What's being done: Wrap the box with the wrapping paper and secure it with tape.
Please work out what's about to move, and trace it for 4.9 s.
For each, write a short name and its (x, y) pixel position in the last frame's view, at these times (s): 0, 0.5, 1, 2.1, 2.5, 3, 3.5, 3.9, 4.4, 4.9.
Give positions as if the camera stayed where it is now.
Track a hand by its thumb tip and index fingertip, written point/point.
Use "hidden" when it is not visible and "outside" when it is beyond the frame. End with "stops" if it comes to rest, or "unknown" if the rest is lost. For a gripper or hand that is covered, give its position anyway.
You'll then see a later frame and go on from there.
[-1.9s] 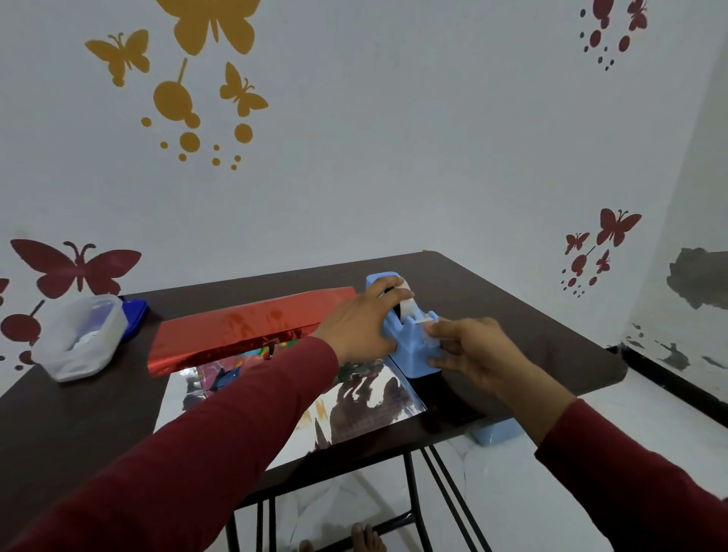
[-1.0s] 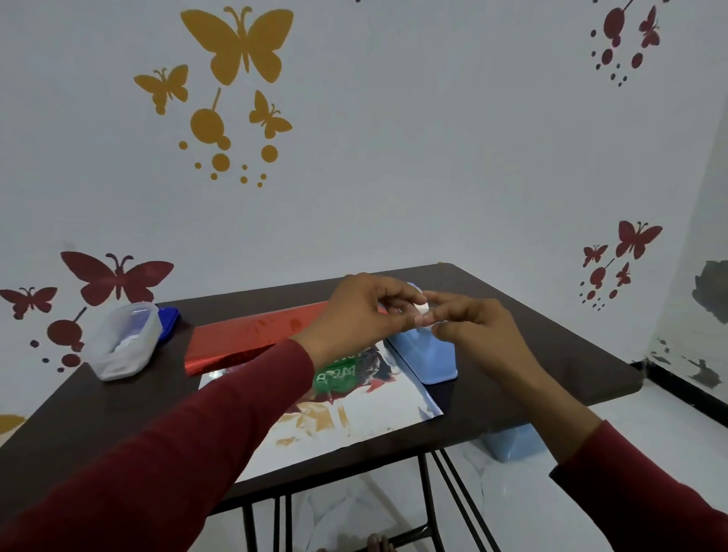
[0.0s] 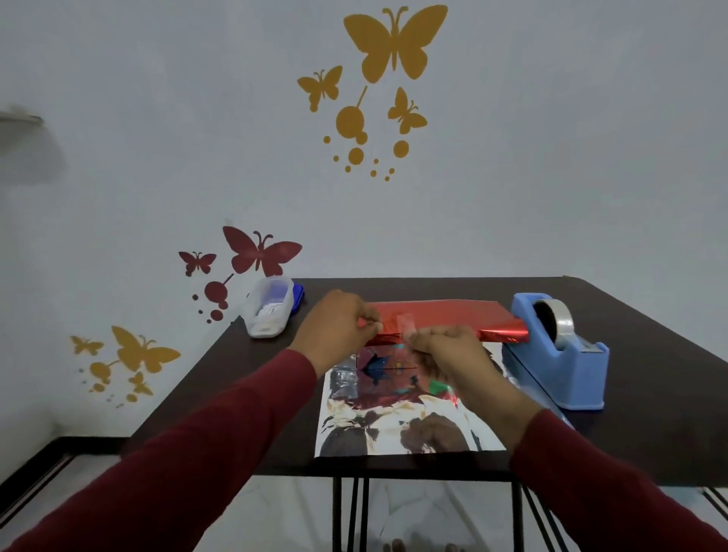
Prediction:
red foil wrapping paper: (415, 364) (436, 355) (437, 355) (438, 348) (436, 345) (415, 346) stops
piece of clear tape: (406, 326) (383, 342) (375, 342) (375, 344) (377, 344) hidden hidden hidden hidden hidden
left hand: (380, 324)/(381, 321) (367, 342)/(377, 324) (367, 341)/(376, 325) (364, 340)/(374, 325) (364, 341)/(376, 326) (512, 359)/(512, 326) (592, 386)/(562, 301) (592, 391)/(565, 303) (590, 388)/(567, 304) (583, 404)/(569, 304)
right hand: (405, 340)/(408, 352) (381, 352)/(383, 365) (380, 342)/(381, 364) (378, 354)/(396, 369) (392, 353)/(410, 375) (564, 319)/(580, 350) (568, 341)/(568, 354) (577, 328)/(572, 333) (593, 358)/(582, 364) (599, 388)/(601, 405)

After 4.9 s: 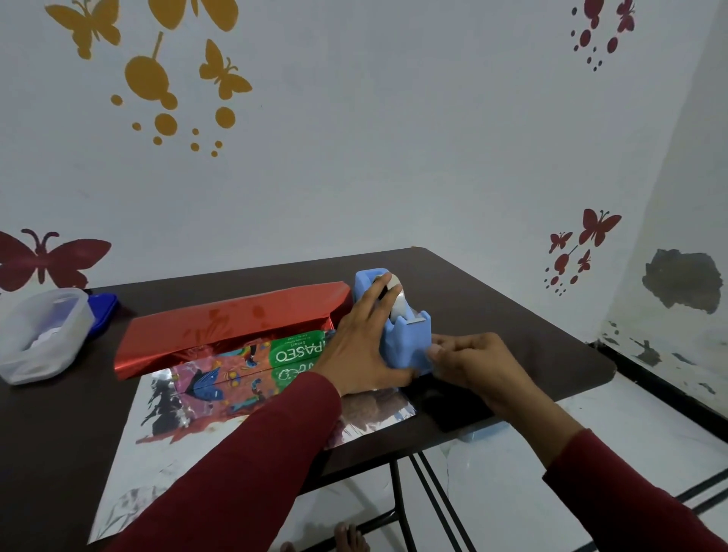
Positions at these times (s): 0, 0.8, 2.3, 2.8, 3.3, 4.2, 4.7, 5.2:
red foil wrapping paper: (239, 351) (259, 411) (263, 331) (271, 341) (230, 366) (242, 358) (245, 360) (248, 362)
piece of clear tape: (430, 351) (292, 312) (281, 226) (272, 250) (293, 226) (244, 254) (274, 268) (276, 275)
left hand: (417, 372)/(397, 278) (211, 478)/(232, 451) (195, 320)/(194, 314) (179, 274)/(182, 268) (222, 329)/(243, 308) (204, 319)/(218, 316) (194, 337)/(212, 341) (224, 363)/(227, 329)
right hand: (428, 354)/(430, 369) (301, 423)/(288, 306) (307, 272)/(279, 223) (248, 308)/(275, 251) (252, 321)/(294, 220) (266, 328)/(246, 248) (277, 323)/(266, 258) (281, 325)/(265, 269)

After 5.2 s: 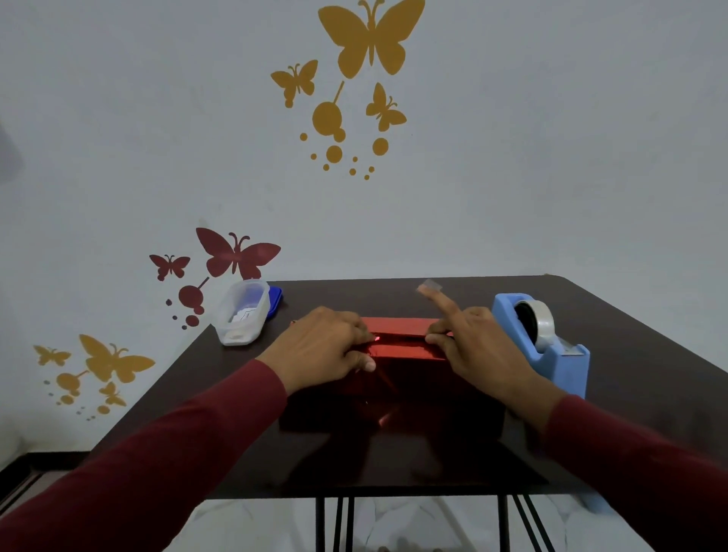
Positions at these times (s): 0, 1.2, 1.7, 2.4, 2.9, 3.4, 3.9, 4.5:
red foil wrapping paper: (392, 362) (401, 357) (407, 354) (401, 356) stops
piece of clear tape: (430, 288) (443, 285) (465, 301) (430, 327) (424, 331) (418, 327) (429, 321) (413, 320)
left hand: (378, 358)/(379, 330) (405, 361)/(395, 320) (400, 356)/(396, 335) (400, 355)/(393, 336) (400, 355)/(394, 335) (400, 356)/(394, 335) (399, 355)/(401, 334) (399, 355)/(400, 334)
right hand: (427, 334)/(424, 282) (424, 361)/(440, 279) (459, 332)/(460, 299) (418, 323)/(424, 332) (421, 334)/(424, 341) (416, 328)/(419, 337) (426, 319)/(430, 327) (412, 318)/(400, 306)

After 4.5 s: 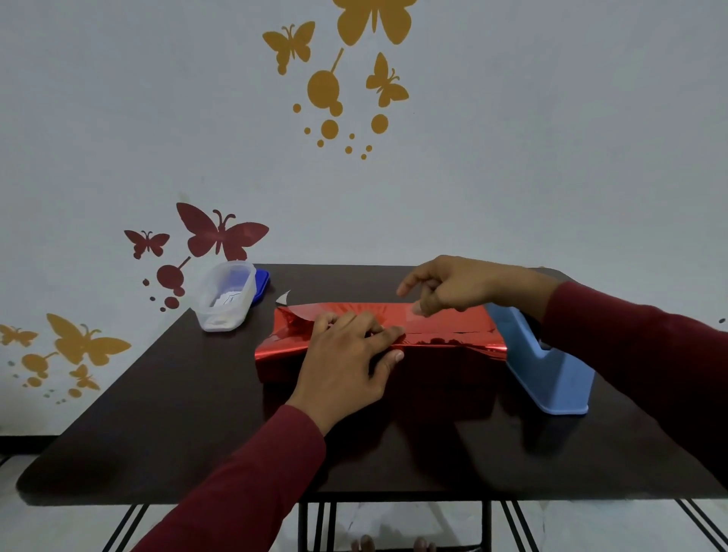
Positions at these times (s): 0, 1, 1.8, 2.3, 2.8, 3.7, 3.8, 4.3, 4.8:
piece of clear tape: (413, 311) (423, 328) (431, 331) (431, 331) hidden hidden hidden hidden hidden
piece of clear tape: hidden hidden hidden hidden hidden (577, 321) (584, 330) (586, 363) (600, 382)
left hand: (397, 349)/(398, 325) (397, 351)/(390, 324) (396, 350)/(390, 325) (396, 349)/(390, 327) (429, 357)/(415, 313) (528, 384)/(552, 292) (526, 383)/(557, 296) (513, 381)/(555, 299) (577, 357)/(595, 303)
right hand: (412, 309)/(399, 295) (421, 329)/(410, 309) (454, 325)/(461, 321) (439, 317)/(449, 317) (542, 308)/(545, 312) (588, 328)/(574, 323) (594, 342)/(583, 344) (584, 370)/(588, 390) (593, 389)/(599, 420)

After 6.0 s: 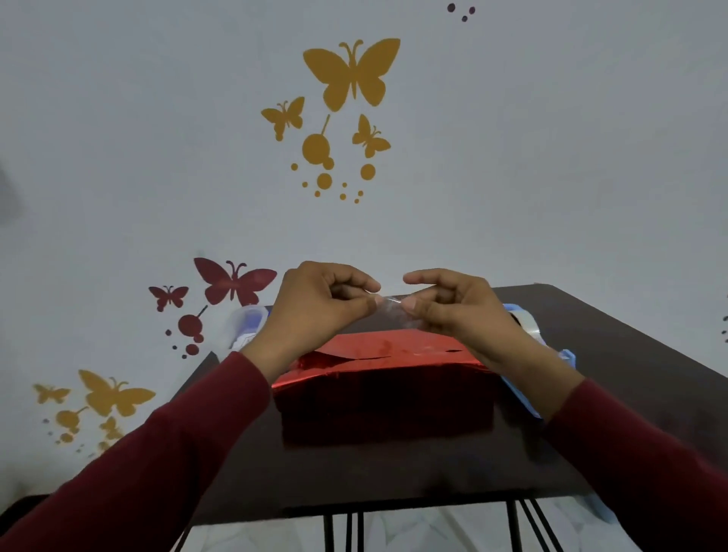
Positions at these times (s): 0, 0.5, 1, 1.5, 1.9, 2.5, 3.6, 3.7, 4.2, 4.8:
red foil wrapping paper: (387, 373) (381, 371) (385, 372) (382, 370) (376, 371) (372, 372) (372, 370) (371, 370) (376, 370) (377, 374)
piece of clear tape: (392, 302) (395, 314) (392, 327) (364, 342) (364, 351) (366, 356) (374, 360) (380, 360) stops
left hand: (376, 297)/(377, 287) (376, 343)/(374, 329) (372, 372)/(366, 348) (342, 376)/(339, 353) (341, 376)/(338, 354) (341, 376)/(338, 354) (375, 384)/(365, 357) (376, 382)/(366, 355) (378, 387)/(367, 354) (378, 390)/(369, 354)
right hand: (408, 305)/(405, 283) (408, 315)/(406, 298) (408, 333)/(406, 320) (377, 337)/(373, 325) (378, 348)/(376, 334) (383, 351)/(380, 343) (387, 347)/(393, 330) (385, 347)/(401, 327) (397, 355)/(410, 346) (397, 344)/(401, 337)

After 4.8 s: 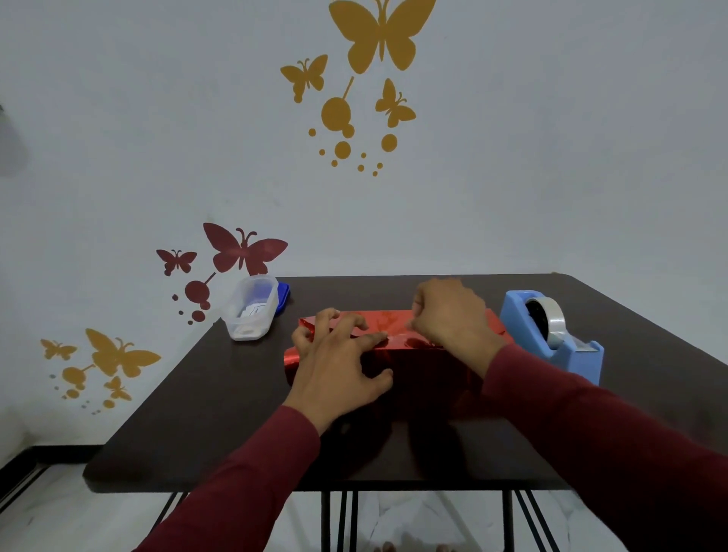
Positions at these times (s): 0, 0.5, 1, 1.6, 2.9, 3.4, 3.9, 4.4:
red foil wrapping paper: (404, 353) (426, 350) (486, 346) (486, 346) (486, 346) (486, 346) (401, 352) (376, 351)
piece of clear tape: hidden hidden hidden (579, 338) (616, 359) (552, 283) (394, 299) (367, 321)
left hand: (392, 370)/(384, 332) (417, 359)/(405, 306) (565, 380)/(556, 308) (558, 384)/(556, 297) (621, 347)/(627, 338) (543, 276)/(543, 269) (383, 360)/(376, 326) (342, 355)/(339, 328)
right hand: (413, 324)/(418, 318) (491, 324)/(499, 319) (557, 335)/(565, 352) (589, 347)/(584, 336) (632, 381)/(617, 365) (569, 292)/(581, 263) (409, 301)/(416, 283) (379, 321)/(387, 305)

